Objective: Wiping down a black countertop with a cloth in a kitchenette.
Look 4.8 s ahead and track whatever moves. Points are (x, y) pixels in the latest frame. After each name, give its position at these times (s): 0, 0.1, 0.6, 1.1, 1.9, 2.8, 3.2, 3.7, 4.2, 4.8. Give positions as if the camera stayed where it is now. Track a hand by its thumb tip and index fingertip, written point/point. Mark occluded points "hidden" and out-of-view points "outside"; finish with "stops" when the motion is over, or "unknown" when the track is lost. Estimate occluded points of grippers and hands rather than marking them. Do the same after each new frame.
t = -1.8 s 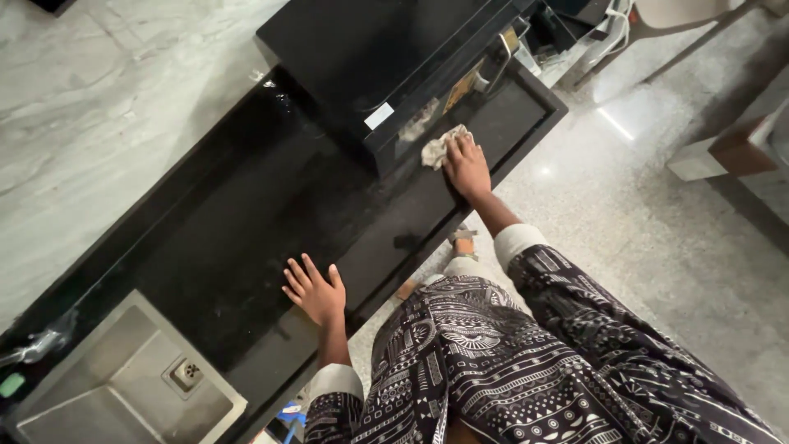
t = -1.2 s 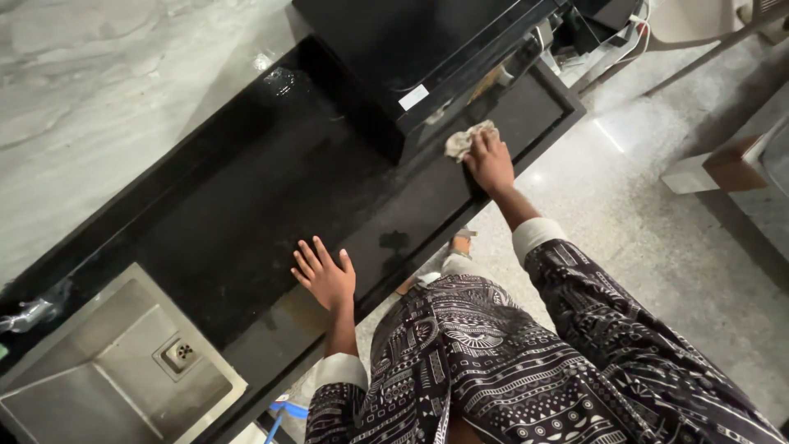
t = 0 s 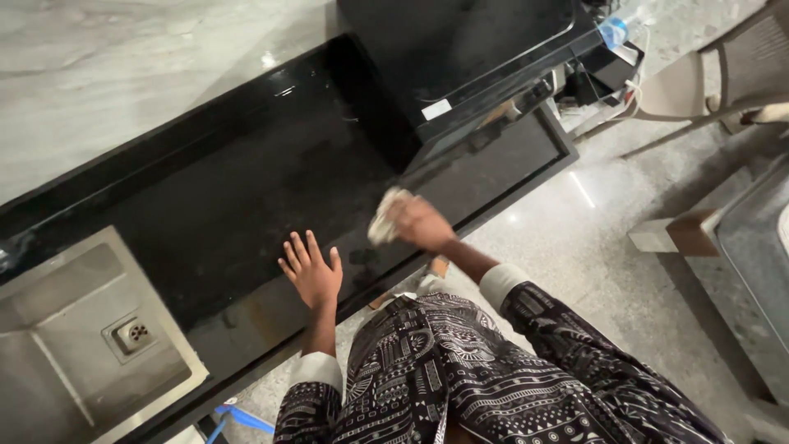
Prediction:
crumpled off-white cloth: (387, 216) (411, 183) (372, 222) (360, 249) (371, 185) (399, 197) (385, 170) (375, 128) (344, 155) (303, 247)
left hand: (333, 250)/(308, 231) (333, 249)/(308, 230) (334, 248)/(309, 229) (333, 248)/(309, 229) (317, 259)/(289, 247) (326, 251)/(294, 272) (326, 252)/(298, 274) (322, 252)/(293, 274) (320, 248)/(284, 259) (256, 320)/(221, 346)
right hand: (391, 228)/(390, 216) (411, 202)/(412, 180) (376, 237)/(371, 219) (366, 261)/(366, 247) (372, 204)/(369, 178) (422, 207)/(405, 194) (406, 184)/(388, 161) (389, 152)/(378, 130) (357, 177)/(347, 154) (324, 259)/(300, 245)

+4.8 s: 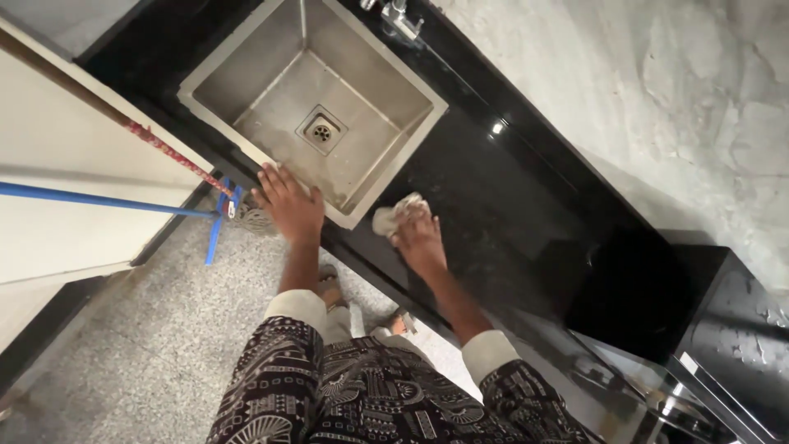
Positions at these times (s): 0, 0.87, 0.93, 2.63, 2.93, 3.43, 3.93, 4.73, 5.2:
crumpled off-white cloth: (397, 215) (465, 175) (471, 170) (445, 121) (442, 119) (556, 178) (491, 132) (418, 89) (405, 76)
left hand: (314, 193)/(279, 166) (308, 192)/(282, 167) (308, 193)/(282, 167) (306, 196)/(279, 173) (306, 197)/(279, 175) (305, 195)/(278, 174) stops
right hand: (391, 239)/(399, 212) (451, 191)/(466, 172) (456, 185)/(473, 165) (439, 137)/(445, 113) (435, 138)/(445, 112) (552, 178)/(573, 174) (473, 128)/(486, 127) (416, 102)/(415, 80) (404, 90)/(408, 64)

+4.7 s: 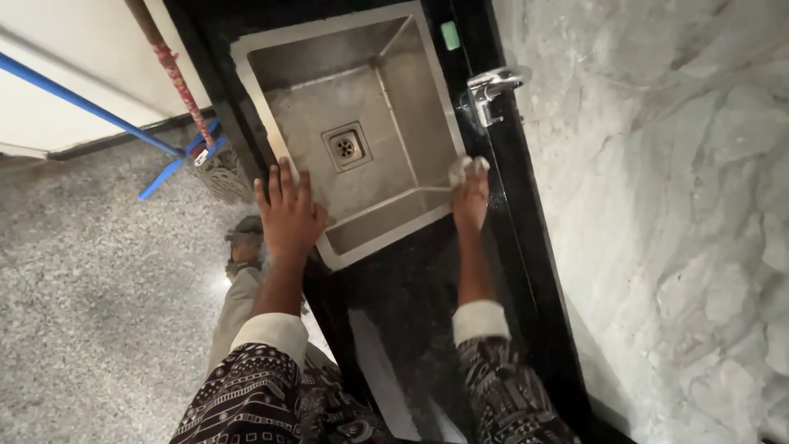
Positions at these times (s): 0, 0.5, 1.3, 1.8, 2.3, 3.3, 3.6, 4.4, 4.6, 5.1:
crumpled off-white cloth: (467, 169) (460, 149) (436, 126) (412, 48) (257, 29) (199, 55) (222, 82) (286, 221) (300, 252) (321, 272)
left hand: (312, 202)/(303, 170) (318, 202)/(309, 170) (269, 131)/(258, 90) (259, 122)/(248, 77) (246, 124)/(235, 80) (250, 132)/(237, 101) (267, 141)/(237, 102) (292, 170)/(276, 124) (296, 163)/(281, 122) (297, 158)/(297, 120)
right hand: (460, 178)/(470, 161) (453, 160)/(468, 141) (447, 133)/(454, 114) (423, 51)/(427, 37) (287, 22)/(282, 16) (202, 53)/(207, 48) (232, 86)/(228, 65) (283, 180)/(288, 179) (301, 250)/(307, 242) (325, 267)/(332, 262)

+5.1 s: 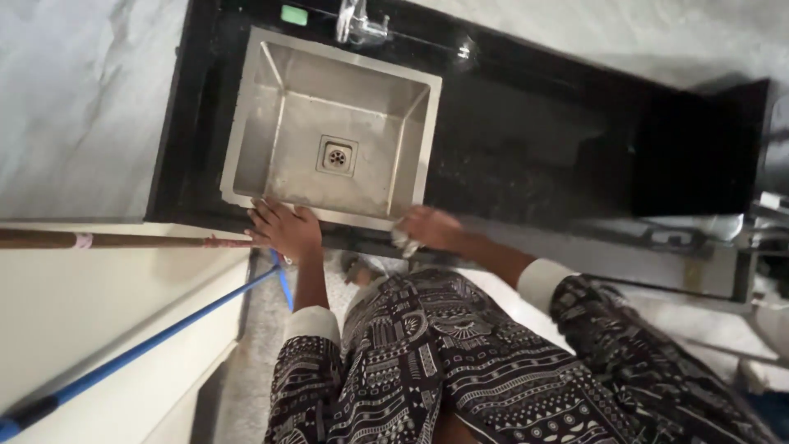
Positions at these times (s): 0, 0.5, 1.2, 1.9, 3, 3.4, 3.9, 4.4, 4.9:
crumpled off-white cloth: (404, 238) (393, 227) (389, 226) (421, 201) (502, 207) (490, 212) (551, 208) (588, 223) (538, 204)
left hand: (299, 212)/(266, 198) (290, 211)/(255, 198) (295, 200)/(260, 188) (361, 216)/(343, 187) (438, 237)/(447, 208) (451, 228)/(450, 194) (441, 219)/(439, 184) stops
right hand: (402, 232)/(401, 224) (394, 224)/(394, 220) (387, 240)/(379, 226) (420, 215)/(413, 199) (495, 215)/(507, 199) (489, 219)/(497, 204) (544, 216)/(556, 204) (580, 230)/(595, 220) (538, 214)/(545, 200)

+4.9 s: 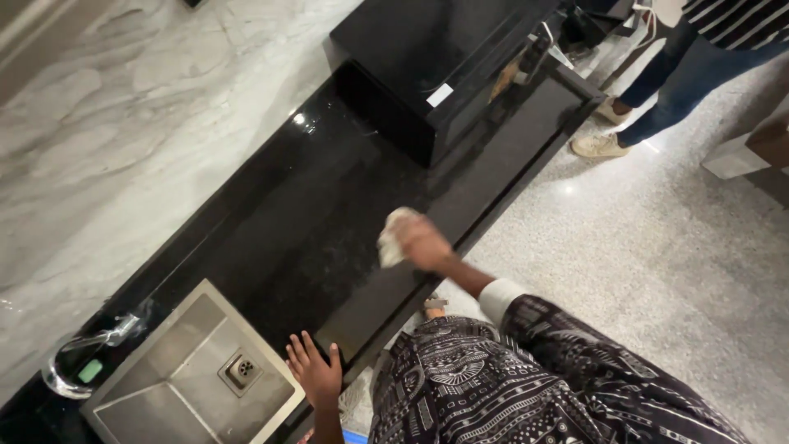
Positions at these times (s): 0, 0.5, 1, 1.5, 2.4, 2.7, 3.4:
crumpled off-white cloth: (393, 237) (375, 250) (397, 214) (410, 214) (353, 256) (389, 232) (386, 266)
left hand: (335, 348)/(302, 335) (332, 348)/(301, 335) (333, 348)/(301, 336) (329, 344)/(296, 330) (319, 347)/(288, 335) (321, 354)/(288, 341) (335, 365)/(302, 358)
right hand: (403, 242)/(395, 227) (389, 252)/(381, 237) (402, 221)/(402, 202) (410, 228)/(414, 203) (362, 265)/(361, 248) (405, 227)/(409, 219) (393, 267)/(387, 260)

